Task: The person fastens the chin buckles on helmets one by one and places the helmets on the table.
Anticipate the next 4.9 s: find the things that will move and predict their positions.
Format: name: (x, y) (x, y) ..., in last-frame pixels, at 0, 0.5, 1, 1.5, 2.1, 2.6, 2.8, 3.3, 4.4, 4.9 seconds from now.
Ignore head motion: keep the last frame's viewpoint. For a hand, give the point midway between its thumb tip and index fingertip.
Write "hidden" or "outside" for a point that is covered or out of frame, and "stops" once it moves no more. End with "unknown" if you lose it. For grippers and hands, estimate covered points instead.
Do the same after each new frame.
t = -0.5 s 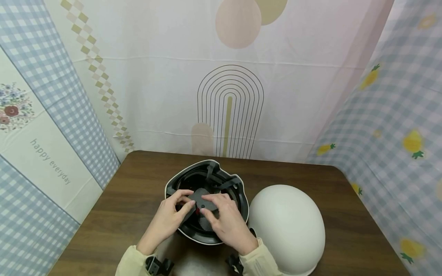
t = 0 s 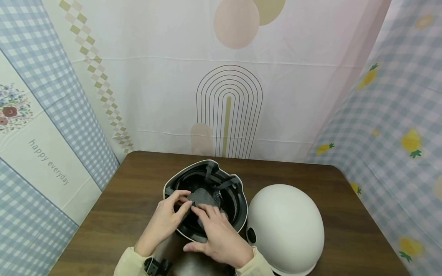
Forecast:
white helmet: (205, 202) (206, 202) (205, 203) (203, 204) (200, 206) (200, 206) (200, 206) (198, 205) (185, 206) (185, 206)
left hand: (194, 197) (186, 196) (171, 194) (164, 196) (161, 194) (162, 193) (162, 192) (163, 190) (163, 188) (167, 185)
right hand: (189, 224) (188, 230) (183, 229) (175, 226) (171, 225) (171, 219) (172, 217) (174, 213) (187, 201) (202, 191)

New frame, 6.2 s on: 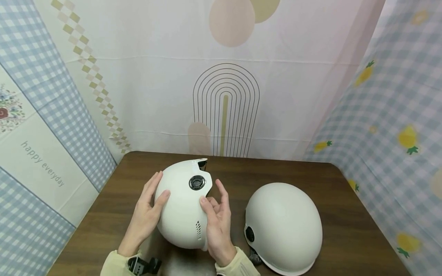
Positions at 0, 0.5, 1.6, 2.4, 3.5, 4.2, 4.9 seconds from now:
white helmet: (184, 205) (187, 205) (193, 207) stops
right hand: (211, 188) (217, 188) (224, 188) (226, 188) (220, 187) (220, 186) unknown

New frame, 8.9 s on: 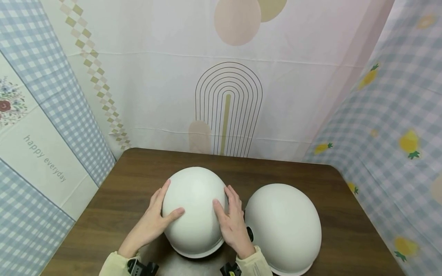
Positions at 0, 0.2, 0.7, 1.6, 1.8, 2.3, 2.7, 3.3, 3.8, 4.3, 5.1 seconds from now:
left hand: (178, 193) (179, 194) (178, 193) (181, 195) (181, 195) (181, 195) (179, 195) (176, 192) (177, 191) (182, 191) (268, 207)
right hand: (221, 191) (220, 192) (218, 192) (217, 198) (216, 200) (215, 200) (215, 201) (214, 200) (223, 194) (274, 184) (327, 204)

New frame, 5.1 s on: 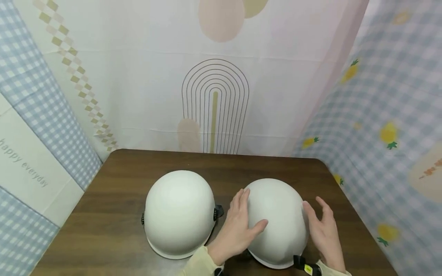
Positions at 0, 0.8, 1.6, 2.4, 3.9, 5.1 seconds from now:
white helmet: (274, 223) (273, 222) (272, 222) (276, 224) (285, 222) (288, 221)
right hand: (313, 196) (310, 204) (304, 204) (307, 204) (314, 200) (311, 198)

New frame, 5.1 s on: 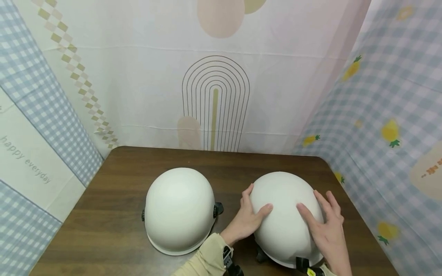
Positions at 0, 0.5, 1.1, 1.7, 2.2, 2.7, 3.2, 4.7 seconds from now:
right hand: (311, 196) (323, 199) (324, 197) (324, 197) (324, 195) (322, 196) (322, 195) (318, 194)

